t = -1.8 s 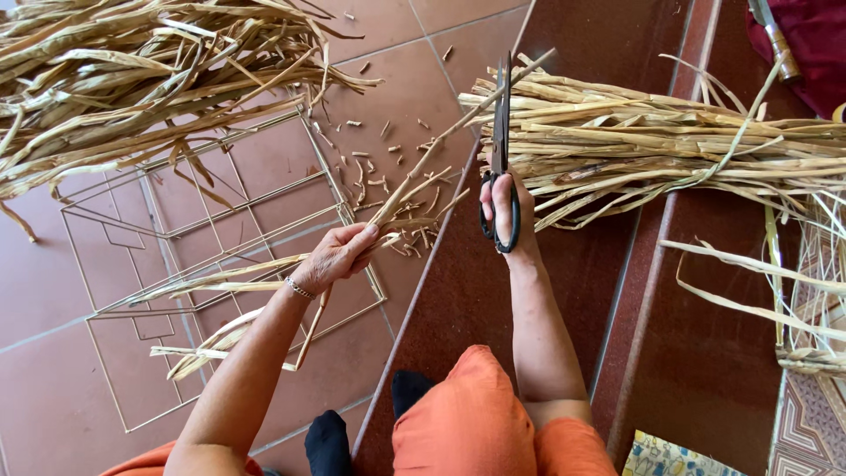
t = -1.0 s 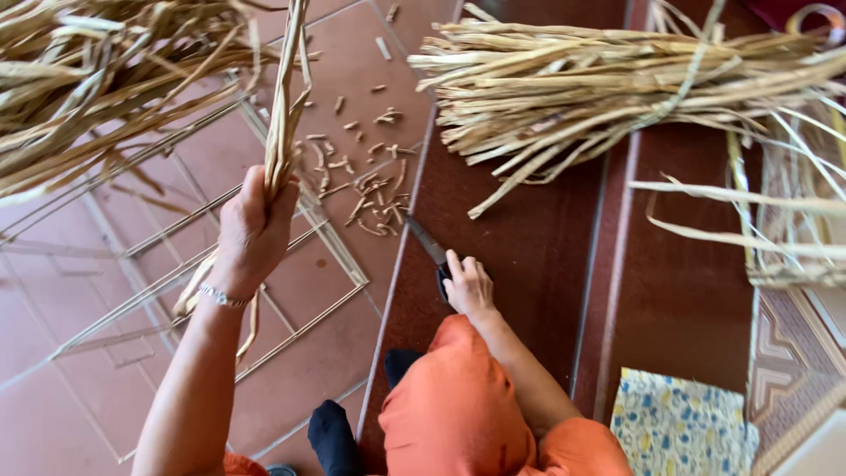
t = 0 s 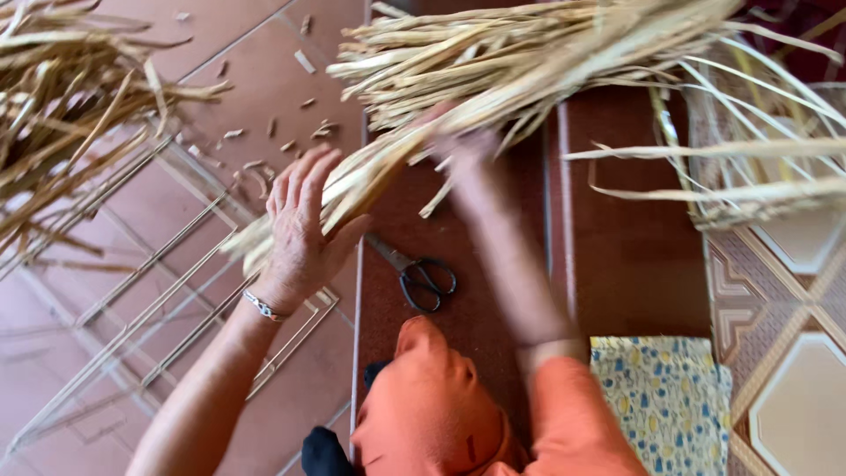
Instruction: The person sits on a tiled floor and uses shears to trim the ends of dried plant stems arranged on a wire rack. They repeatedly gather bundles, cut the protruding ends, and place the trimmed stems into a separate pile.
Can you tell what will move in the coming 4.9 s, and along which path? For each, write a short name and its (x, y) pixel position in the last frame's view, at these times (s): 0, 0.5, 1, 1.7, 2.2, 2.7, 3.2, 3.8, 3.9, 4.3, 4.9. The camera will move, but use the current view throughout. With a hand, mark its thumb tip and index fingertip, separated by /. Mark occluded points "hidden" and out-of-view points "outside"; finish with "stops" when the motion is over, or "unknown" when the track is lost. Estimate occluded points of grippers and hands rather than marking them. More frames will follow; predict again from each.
bunch of dried stems: (469, 119) (584, 74) hidden hidden hidden hidden hidden hidden hidden hidden hidden
bunch of dried stems: hidden hidden hidden hidden hidden hidden outside outside outside outside (310, 135)
wire basket frame: (145, 311) (145, 311) (145, 311) (60, 425) outside outside stops
left hand: (361, 226)/(325, 164) (329, 322)/(284, 257) (324, 335)/(301, 298) outside outside (16, 375)/outside (31, 337)/(7, 325) outside outside outside (305, 177)/(259, 128)
right hand: (438, 133)/(439, 115) (607, 67)/(618, 67) (597, 89)/(629, 84) (357, 216)/(353, 206) (308, 235)/(301, 225) (276, 255)/(268, 245) (325, 254)/(319, 244) (298, 262)/(290, 254) (280, 275)/(271, 268) (135, 352)/(61, 253) (289, 223)/(292, 208)

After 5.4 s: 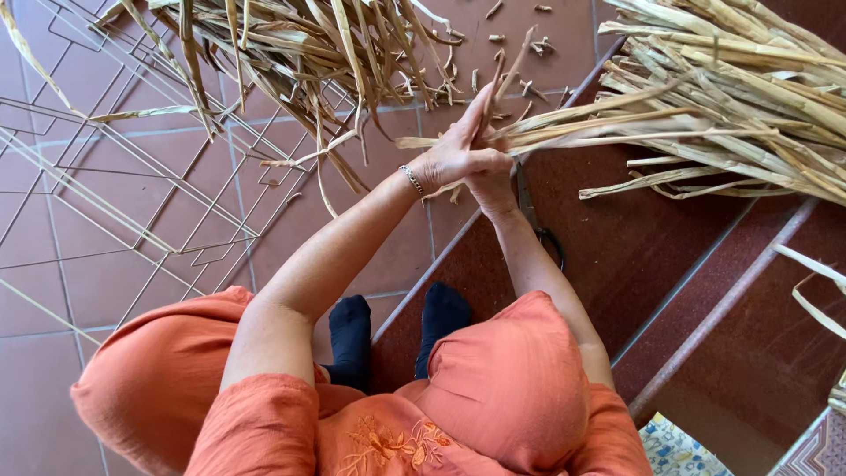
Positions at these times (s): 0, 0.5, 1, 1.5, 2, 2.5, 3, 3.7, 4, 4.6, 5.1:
black-handled shears: (533, 225) (533, 225) (533, 225) (533, 225) (533, 225) (528, 242) (533, 239) (522, 190) (553, 158) (558, 160) (593, 125)
bunch of dried stems: (542, 130) (539, 118) (556, 121) (559, 123) (489, 154) (459, 115) (449, 102) (455, 108) (465, 114) (457, 119) (465, 133)
left hand: (506, 169)/(499, 76) (447, 152)/(456, 120) (435, 165)/(439, 159) (469, 154)/(469, 122) (496, 181)/(501, 170) (478, 128)/(478, 121) (460, 107)/(467, 113) (470, 128)/(470, 128) (474, 140)/(478, 143) (470, 147)/(468, 152) (473, 159)/(477, 159)
right hand: (471, 144)/(475, 135) (470, 142)/(476, 128) (544, 108)/(549, 86) (525, 121)/(522, 116) (458, 187)/(458, 162) (527, 267)/(545, 246) (520, 241)/(540, 213) (511, 213)/(517, 180) (568, 186)/(543, 142) (567, 178)/(538, 152) (590, 143)/(574, 132)

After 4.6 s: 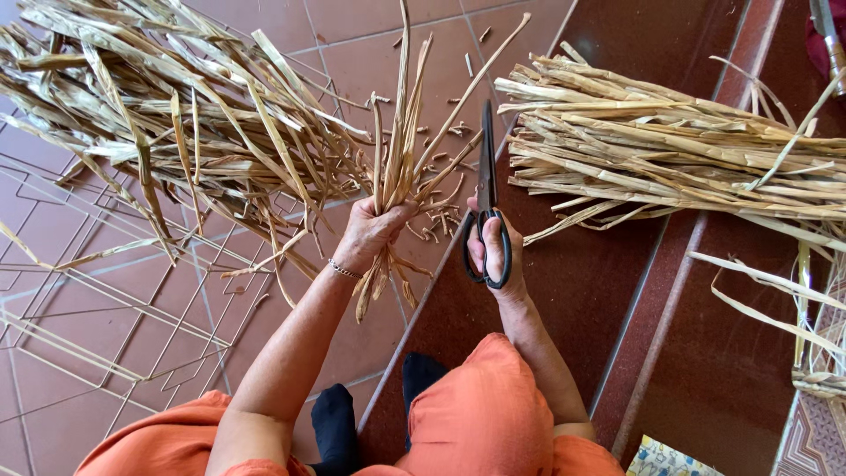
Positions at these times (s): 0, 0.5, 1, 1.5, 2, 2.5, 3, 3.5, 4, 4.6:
black-handled shears: (486, 205) (514, 169) (501, 179) (520, 154) (460, 216) (440, 245) (425, 239) (503, 236) (550, 201) (501, 231)
bunch of dried stems: (394, 185) (403, 196) (417, 196) (418, 210) (418, 204) (420, 195) (416, 199) (414, 182) (386, 207) (374, 171)
left hand: (411, 207)/(410, 211) (415, 217)/(420, 215) (405, 202)/(421, 222) (419, 217)/(417, 227) (426, 208)/(415, 211) (417, 205)/(410, 175) (415, 206)/(405, 183) (408, 204)/(407, 185) (384, 215)/(395, 213) (390, 199)/(393, 181)
right hand: (496, 220)/(470, 201) (510, 187)/(497, 178) (508, 199)/(494, 173) (506, 181)/(520, 146) (466, 246)/(481, 199) (455, 276)/(479, 224) (436, 268)/(468, 217) (498, 258)/(500, 224) (556, 227)/(519, 191) (490, 242)/(500, 223)

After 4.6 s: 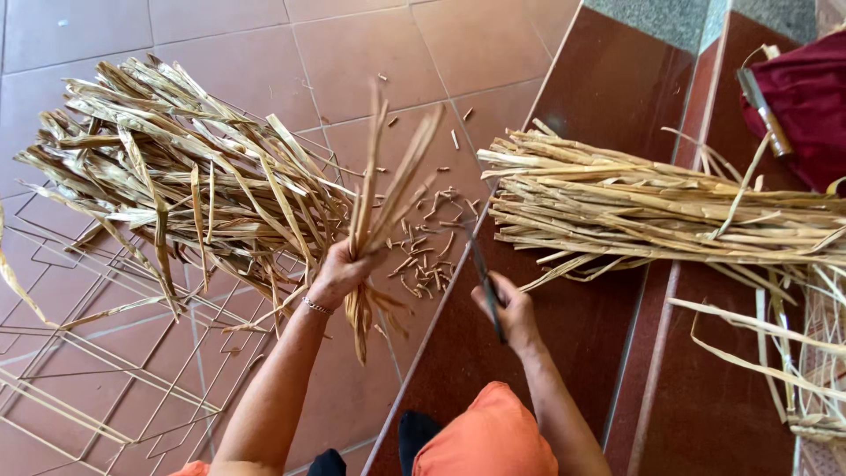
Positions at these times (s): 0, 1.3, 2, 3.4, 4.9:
black-handled shears: (484, 278) (483, 400) stops
bunch of dried stems: (368, 231) (485, 182) (699, 263) hidden hidden
single bent dried stem: (42, 317) hidden hidden hidden (40, 373)
left hand: (383, 255)/(385, 240) (500, 247)/(497, 205) (403, 295)/(405, 257) (372, 272)/(371, 254) (150, 292)/(151, 301)
right hand: (476, 293)/(484, 275) (438, 268)/(451, 244) (585, 275)/(577, 280) (620, 330)/(619, 322) (428, 346)/(424, 336)

